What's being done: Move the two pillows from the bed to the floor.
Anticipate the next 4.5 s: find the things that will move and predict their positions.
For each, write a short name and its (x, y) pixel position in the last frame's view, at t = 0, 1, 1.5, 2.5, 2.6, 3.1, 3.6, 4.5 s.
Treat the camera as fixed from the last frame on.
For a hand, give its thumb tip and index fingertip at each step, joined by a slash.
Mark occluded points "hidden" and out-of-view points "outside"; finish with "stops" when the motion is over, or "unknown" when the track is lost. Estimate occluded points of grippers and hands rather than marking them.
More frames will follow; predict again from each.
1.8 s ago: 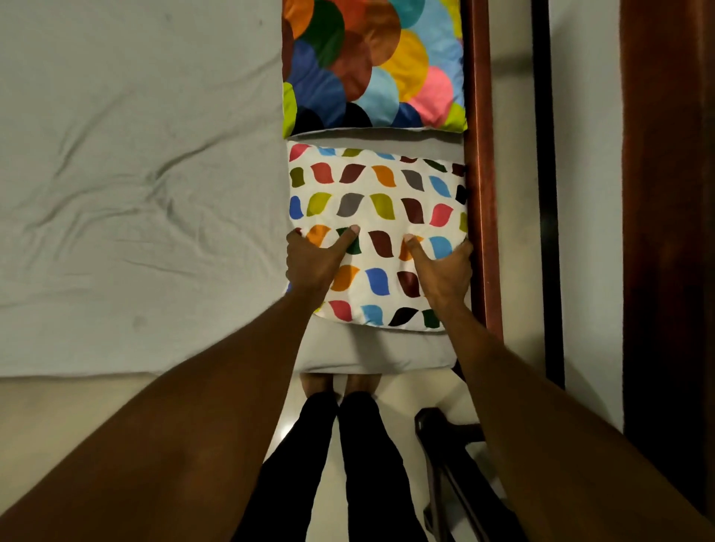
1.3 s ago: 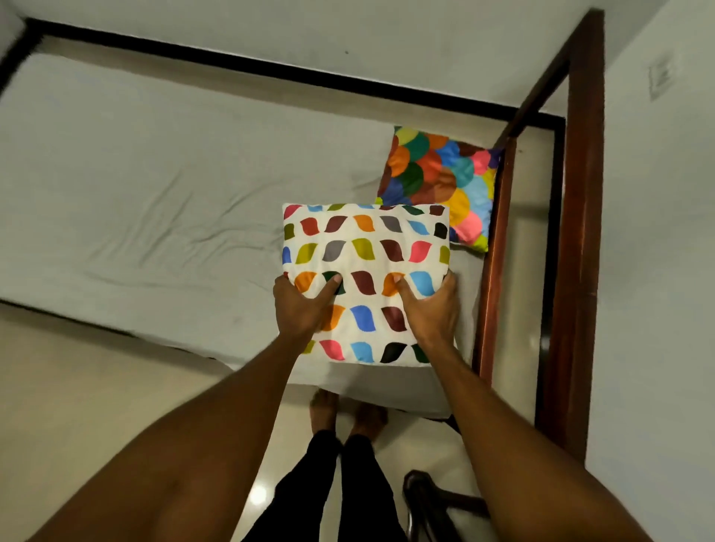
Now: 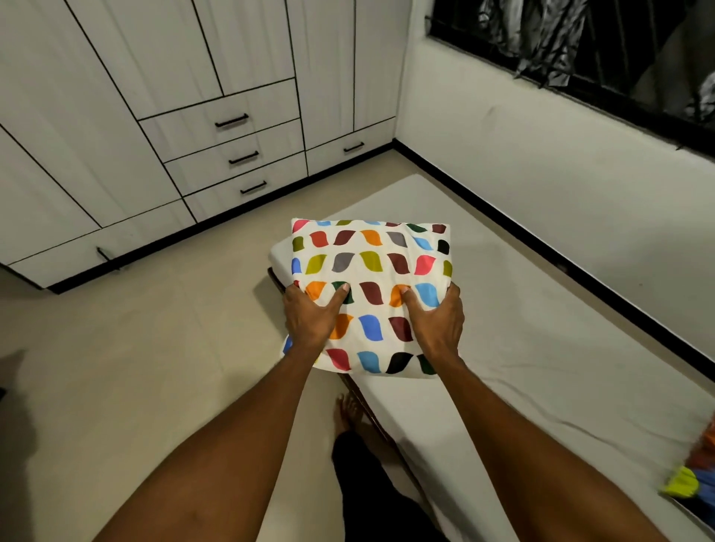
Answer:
white pillow with colorful leaf pattern: (371, 294) (285, 176) (284, 195) (303, 239) (301, 237) (285, 199) hidden hidden
left hand: (345, 282)/(303, 282) (268, 171)/(251, 187) (272, 197)/(258, 208) (294, 243)/(285, 252) (293, 242)/(284, 250) (277, 197)/(270, 199) (290, 159)/(285, 152) (631, 371)/(637, 322)
right hand: (406, 285)/(442, 282) (299, 155)/(323, 164) (292, 180)/(309, 183) (312, 228)/(320, 227) (312, 228)/(320, 226) (296, 197)/(305, 197) (319, 159)/(336, 156) (693, 432)/outside

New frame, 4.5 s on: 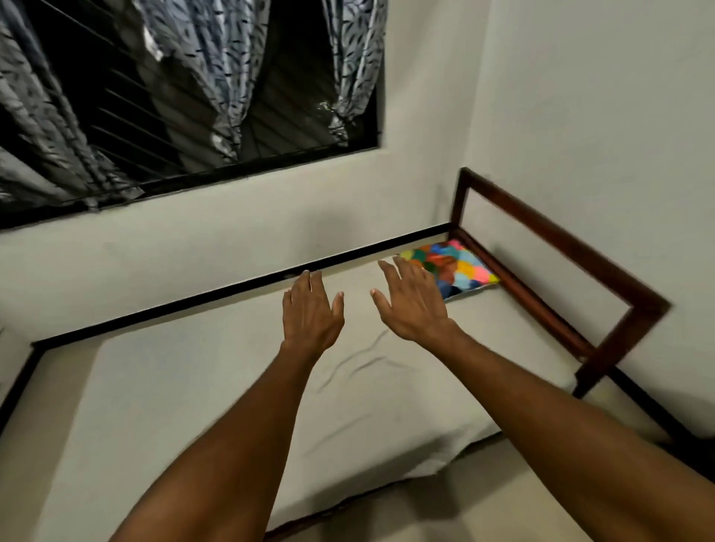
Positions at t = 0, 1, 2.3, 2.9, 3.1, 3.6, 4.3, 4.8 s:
multicolored scallop-pattern pillow: (449, 268) (449, 268) (448, 265) (456, 266) (460, 261) (461, 239) (360, 309) (201, 387)
left hand: (350, 291)/(327, 271) (524, 251)/(502, 241) (445, 269)/(424, 278) (447, 266)/(434, 280) (450, 260)/(436, 274) (451, 239)/(433, 258) (344, 310)/(315, 340) (159, 398)/(117, 436)
right hand: (385, 285)/(396, 259) (547, 241)/(548, 227) (463, 269)/(472, 257) (465, 255)/(474, 252) (469, 248)/(477, 246) (476, 222)/(478, 215) (386, 279)/(395, 259) (223, 349)/(251, 320)

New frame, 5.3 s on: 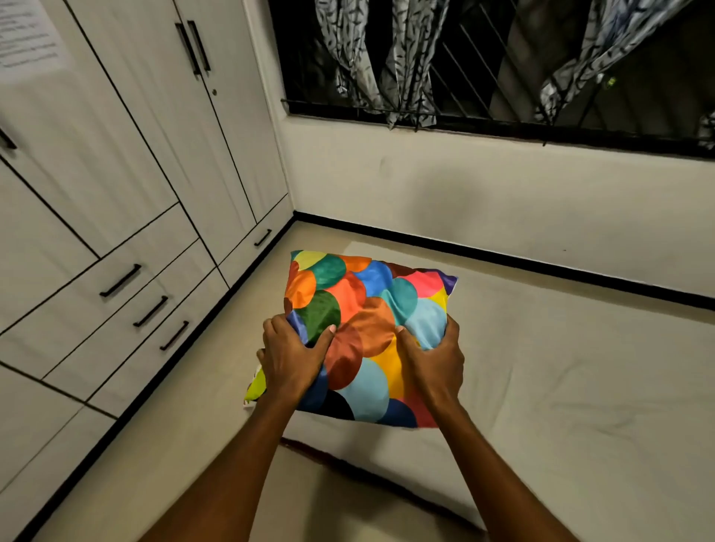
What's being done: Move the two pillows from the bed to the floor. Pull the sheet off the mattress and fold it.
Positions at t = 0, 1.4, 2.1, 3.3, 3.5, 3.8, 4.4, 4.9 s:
multicolored scallop-pattern pillow: (360, 335) (267, 266) (301, 295) (299, 306) stops
left hand: (332, 326)/(293, 328) (251, 256)/(241, 267) (290, 292)/(286, 294) (282, 279)/(282, 277) (268, 267)/(269, 263) (241, 268)/(244, 256) (228, 283)/(236, 256) (383, 410)/(391, 357)
right hand: (400, 326)/(443, 313) (266, 243)/(289, 239) (300, 287)/(312, 280) (282, 272)/(295, 271) (270, 261)/(284, 261) (245, 266)/(265, 262) (239, 295)/(272, 281) (411, 460)/(467, 441)

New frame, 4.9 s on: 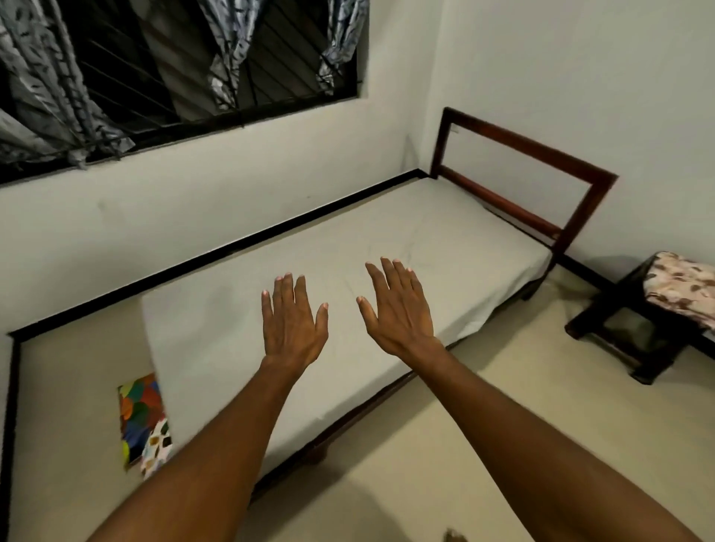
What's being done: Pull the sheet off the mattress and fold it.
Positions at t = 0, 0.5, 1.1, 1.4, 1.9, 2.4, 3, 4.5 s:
light gray bed sheet: (346, 296) (346, 296) (346, 296) (346, 296) (346, 296) (470, 244) (474, 251) (463, 229)
left hand: (332, 300)/(307, 275) (494, 253)/(468, 235) (548, 203)/(529, 193) (561, 199)/(542, 193) (569, 218)/(550, 219) (544, 257)/(544, 264) (535, 265)/(537, 267) (539, 240)/(539, 240)
right hand: (371, 294)/(382, 263) (533, 244)/(535, 222) (577, 190)/(578, 182) (580, 191)/(578, 184) (577, 212)/(574, 211) (551, 250)/(549, 251) (550, 250)/(548, 255) (544, 227)/(537, 229)

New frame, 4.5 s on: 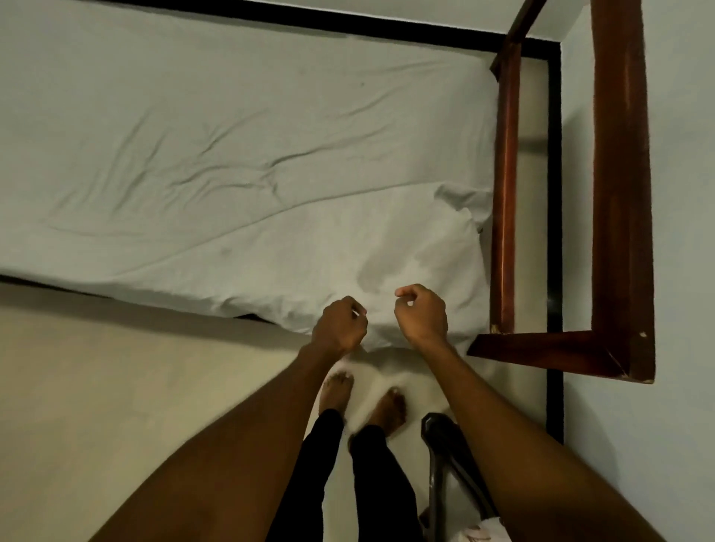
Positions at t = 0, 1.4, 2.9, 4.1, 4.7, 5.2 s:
light gray bed sheet: (246, 184) outside outside outside (107, 162) (107, 162)
left hand: (361, 315)/(364, 315) outside outside outside outside outside
right hand: (403, 305)/(394, 297) outside outside outside outside outside

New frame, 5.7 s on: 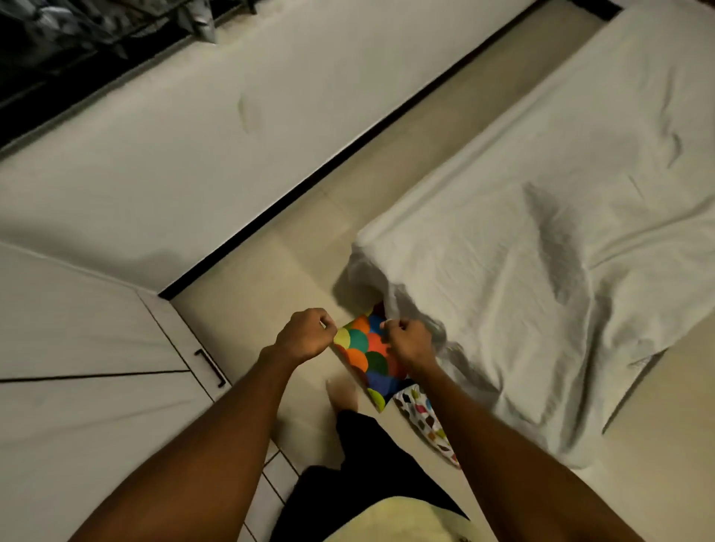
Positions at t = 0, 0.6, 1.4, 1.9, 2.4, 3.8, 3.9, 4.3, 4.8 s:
light gray bed sheet: (564, 240) (564, 240) (487, 239) (538, 127) (593, 272) stops
left hand: (333, 324)/(330, 328) (345, 222)/(342, 227) (362, 230)/(357, 230) (404, 148)/(398, 153) (362, 183)/(355, 185) outside outside outside outside
right hand: (391, 322)/(382, 334) (375, 242)/(365, 243) (382, 254)/(369, 270) (418, 198)/(409, 210) (429, 235)/(407, 248) outside outside outside outside

